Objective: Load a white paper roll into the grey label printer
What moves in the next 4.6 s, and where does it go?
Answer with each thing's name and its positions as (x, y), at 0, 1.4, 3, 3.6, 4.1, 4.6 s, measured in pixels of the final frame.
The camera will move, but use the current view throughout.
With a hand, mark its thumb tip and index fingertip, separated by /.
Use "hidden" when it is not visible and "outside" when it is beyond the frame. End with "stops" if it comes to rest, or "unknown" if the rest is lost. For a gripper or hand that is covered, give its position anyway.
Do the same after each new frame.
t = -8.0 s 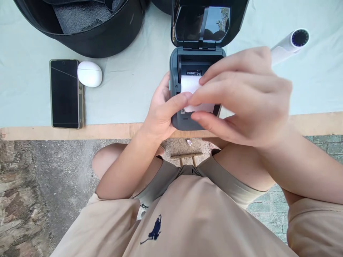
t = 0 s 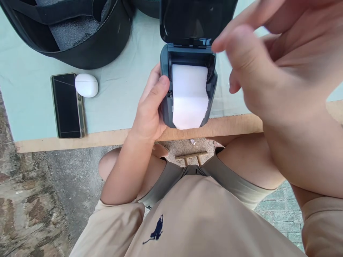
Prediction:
grey label printer: (189, 79) (183, 74) (186, 79) (185, 83) (182, 79) (191, 82)
thick white paper roll with small core: (190, 83) (240, 71) hidden (225, 76) stops
thin white paper roll with wide black core: (269, 46) (269, 46) (216, 46) (189, 77) (184, 84) (193, 93)
left hand: (164, 74)/(177, 62) (152, 62)/(182, 62) (173, 78)/(173, 63) (179, 85)/(176, 65) (183, 96)/(170, 67) (188, 118)/(171, 57)

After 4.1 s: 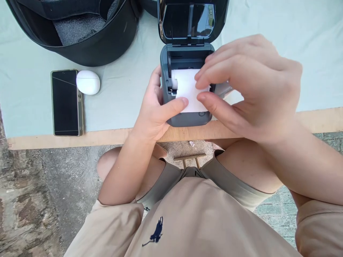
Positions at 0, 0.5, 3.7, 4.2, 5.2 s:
grey label printer: (188, 79) (197, 83) (191, 82) (193, 80) (191, 79)
thick white paper roll with small core: (224, 89) (224, 89) (224, 89) (224, 89) (236, 69)
thin white paper roll with wide black core: (190, 84) (198, 94) (300, 30) (298, 35) (286, 37)
left hand: (189, 97)/(177, 66) (193, 119)/(177, 56) (161, 69)/(190, 72) (163, 67)/(190, 73) (162, 64)/(191, 73)

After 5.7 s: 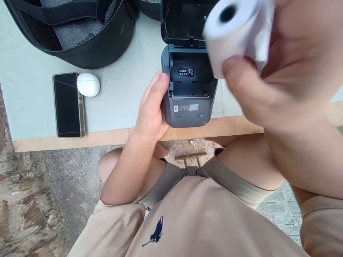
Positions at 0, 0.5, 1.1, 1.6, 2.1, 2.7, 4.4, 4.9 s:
thick white paper roll with small core: (236, 34) (189, 78) (189, 87) (187, 88) (193, 92) (192, 117) (188, 86) (193, 88)
left hand: (163, 65)/(186, 67) (166, 69)/(181, 73) (187, 96)/(177, 71) (186, 94)/(177, 71) (193, 108)/(182, 68) (181, 101)/(176, 67) (164, 76)/(180, 69) (173, 79)/(185, 70)

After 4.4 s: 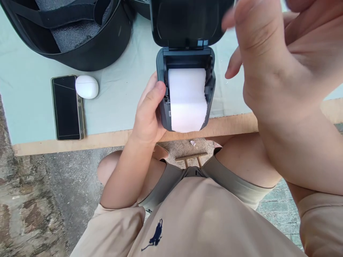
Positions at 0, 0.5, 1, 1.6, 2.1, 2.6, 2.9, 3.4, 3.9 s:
grey label printer: (186, 82) (190, 86) (181, 79) (181, 76) (181, 77) (182, 77) (182, 78) (182, 79) (186, 81)
thick white paper roll with small core: (187, 86) (192, 88) (285, 25) (223, 71) (217, 75) stops
thin white paper roll with wide black core: (275, 36) (275, 36) (275, 36) (275, 36) (275, 36) (267, 34) (261, 33) (261, 32) hidden
left hand: (162, 76)/(179, 69) (172, 79)/(183, 70) (152, 72)/(178, 69) (152, 69)/(182, 67) (151, 69)/(179, 71) (154, 70)/(179, 71) (153, 69)/(178, 71) (152, 70)/(179, 74) (165, 74)/(179, 71)

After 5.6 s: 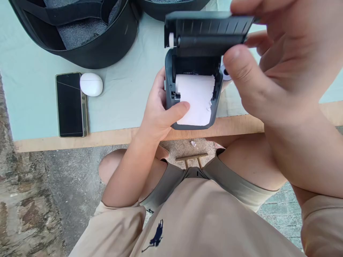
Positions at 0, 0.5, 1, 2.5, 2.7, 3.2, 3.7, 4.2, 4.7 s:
thin white paper roll with wide black core: (195, 90) (192, 119) (196, 118) (198, 87) (199, 87) (237, 61) (285, 29) (265, 41) (267, 39)
left hand: (192, 101)/(184, 70) (185, 88)/(185, 72) (183, 84)/(188, 71) (183, 84)/(187, 71) (187, 85)/(190, 73) (175, 79)/(186, 74) (176, 78)/(186, 73) (178, 73)/(188, 77) (173, 76)/(188, 73)
right hand: (236, 51)/(227, 9) (205, 95)/(198, 70) (211, 89)/(202, 66) (217, 74)/(215, 71) (210, 86)/(208, 72) unknown

